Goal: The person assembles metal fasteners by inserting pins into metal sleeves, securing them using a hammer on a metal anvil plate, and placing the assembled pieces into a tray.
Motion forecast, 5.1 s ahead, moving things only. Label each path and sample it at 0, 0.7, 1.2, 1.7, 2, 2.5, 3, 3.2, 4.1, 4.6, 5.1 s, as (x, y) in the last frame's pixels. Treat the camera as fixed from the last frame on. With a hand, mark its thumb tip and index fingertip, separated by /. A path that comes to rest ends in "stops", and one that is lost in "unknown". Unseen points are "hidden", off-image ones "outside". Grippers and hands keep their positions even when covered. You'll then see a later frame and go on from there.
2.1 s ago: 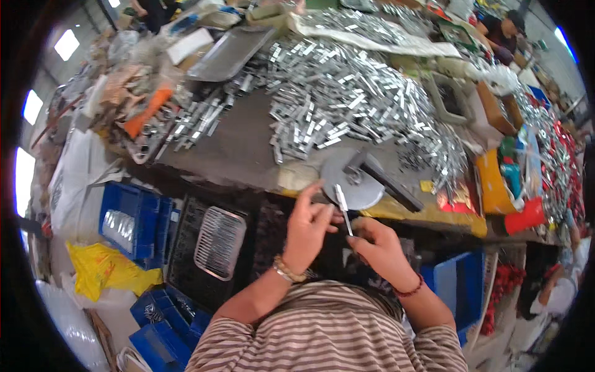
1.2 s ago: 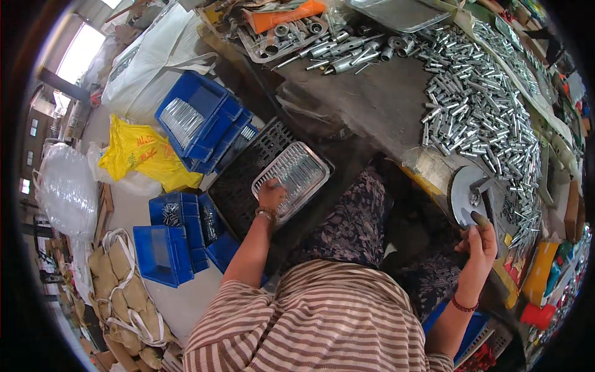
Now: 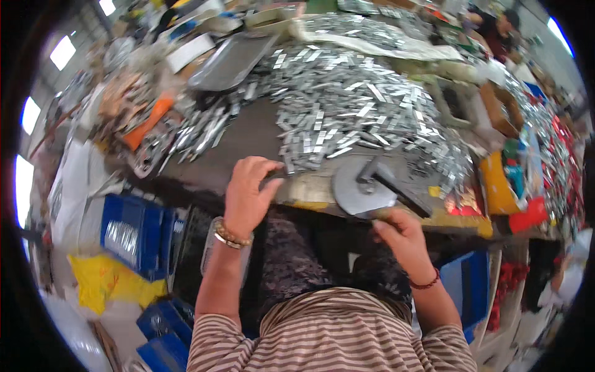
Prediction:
silver metal sleeve: hidden (324, 184) (350, 204) (344, 201) (345, 199) (346, 202) (345, 204) (346, 204) (348, 200) (350, 189) (350, 191)
thin silver rod: hidden (446, 179) (434, 175) (367, 205) (365, 202) (362, 204) (372, 207) (374, 207) hidden hidden hidden
left hand: (272, 181)/(274, 168) (322, 190)/(321, 182) (349, 208)/(347, 199) (343, 207)/(343, 197) (342, 204)/(343, 195) (341, 205)/(344, 198) (338, 205)/(343, 198) (341, 205)/(343, 198) (342, 207)/(342, 203) (340, 205)/(343, 202) (345, 204)/(345, 198)
right hand: (375, 224)/(371, 219) (444, 179)/(444, 174) (432, 175)/(433, 170) (383, 211)/(382, 207) (379, 211)/(379, 206) (373, 213)/(372, 207) (411, 180)/(414, 175) (407, 179)/(411, 174) (365, 206)/(362, 190) (365, 201)/(358, 189) (366, 204)/(357, 190)

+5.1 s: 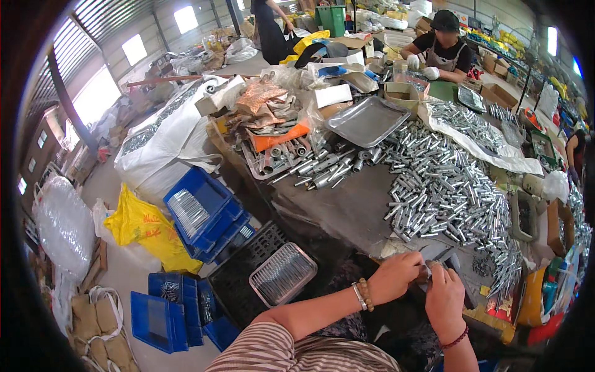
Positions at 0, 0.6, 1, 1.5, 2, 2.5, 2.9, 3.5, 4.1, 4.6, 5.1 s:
hammer with dark handle: (454, 267) (456, 268) (448, 291) (454, 279) stops
silver metal sleeve: (424, 269) (419, 274) (420, 278) (421, 277) (419, 277) (407, 279) (297, 272) hidden hidden hidden hidden
thin silver rod: hidden (435, 284) (432, 286) (438, 285) (425, 299) (403, 307) hidden hidden hidden hidden hidden
left hand: (415, 277)/(418, 273) (414, 275)/(416, 271) (415, 279)/(419, 274) (414, 277)/(418, 272) (412, 276)/(422, 265) (406, 289)/(402, 267) (303, 275)/(296, 267) (274, 270)/(266, 264) (289, 254)/(287, 251) (349, 246)/(345, 235) (389, 256)/(390, 246)
right hand: (433, 283)/(432, 269) (459, 284)/(463, 267) (453, 309)/(452, 293) (452, 297)/(458, 280) (426, 313)/(434, 306) (399, 322)/(403, 313) (451, 295)/(454, 283) (457, 291)/(459, 280) (453, 287)/(453, 280) stops

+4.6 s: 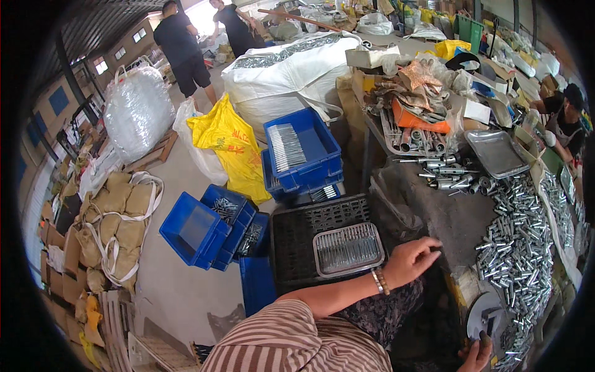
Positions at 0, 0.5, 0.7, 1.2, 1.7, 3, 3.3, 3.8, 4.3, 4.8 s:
silver metal sleeve: hidden hidden hidden hidden (476, 236) (465, 311) (464, 312) (461, 314) (464, 308) hidden
left hand: (435, 255)/(438, 243) (461, 283)/(467, 274) (467, 291)/(474, 284) (471, 260)/(474, 254) (471, 241)/(477, 230) (462, 313)/(467, 309) (461, 315)/(466, 310) (456, 314)/(463, 310) (462, 312)/(465, 307) (465, 321)/(466, 316)
right hand: (477, 343)/(481, 336) (477, 340)/(481, 334) (477, 344)/(483, 337) (468, 340)/(470, 333) outside/(485, 370) (471, 339)/(475, 337) (470, 341)/(474, 336) (467, 339)/(474, 336) (498, 337)/(499, 336) (476, 332)/(489, 323)

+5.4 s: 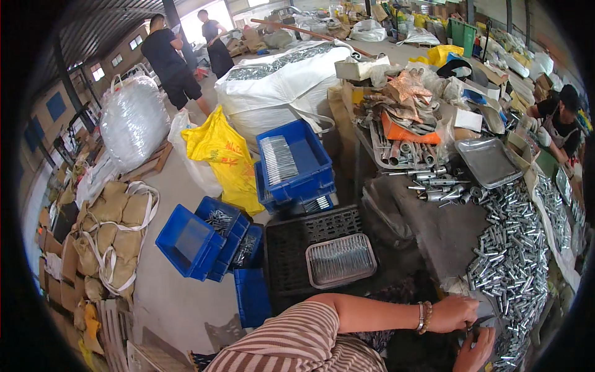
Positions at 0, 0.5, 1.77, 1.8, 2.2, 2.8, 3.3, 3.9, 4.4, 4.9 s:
hammer with dark handle: (475, 327) (475, 327) (479, 342) stops
silver metal sleeve: hidden hidden (457, 325) (457, 325) (455, 325) (448, 321) (327, 265) (318, 253) hidden hidden
thin silver rod: hidden hidden (462, 340) (463, 341) (454, 342) (431, 342) hidden hidden hidden hidden
left hand: (463, 328)/(462, 324) (462, 325)/(461, 323) (454, 321)/(459, 319) (453, 322)/(458, 319) (452, 322)/(461, 318) (441, 330)/(450, 306) (332, 263)/(330, 255) (321, 249)/(319, 240) (350, 224)/(346, 220) (462, 276)/(464, 272)
right hand: (469, 337)/(481, 328) (469, 336)/(480, 326) (467, 358)/(477, 345) (468, 357)/(479, 344) (450, 357)/(457, 354) (420, 351)/(427, 347) (412, 354)/(419, 344) (405, 353)/(410, 344) (403, 353)/(409, 345) (419, 362)/(429, 353)

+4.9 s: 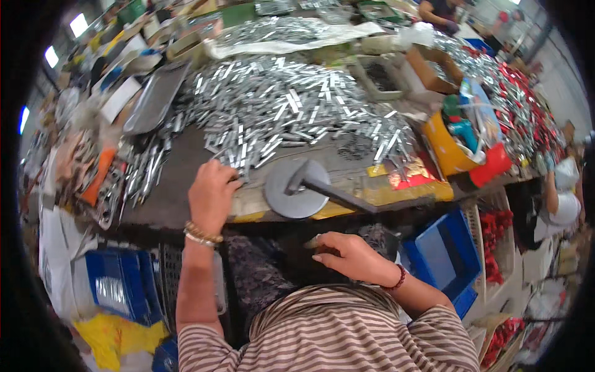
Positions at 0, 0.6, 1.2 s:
silver metal sleeve: (235, 178) (285, 203) (286, 204)
thin silver rod: hidden (400, 168) (307, 201)
left hand: (238, 183)/(234, 179) (282, 207)/(276, 198) (284, 208)/(282, 201)
right hand: (318, 258)/(312, 244) (400, 172)/(400, 168) (329, 207)/(326, 201)

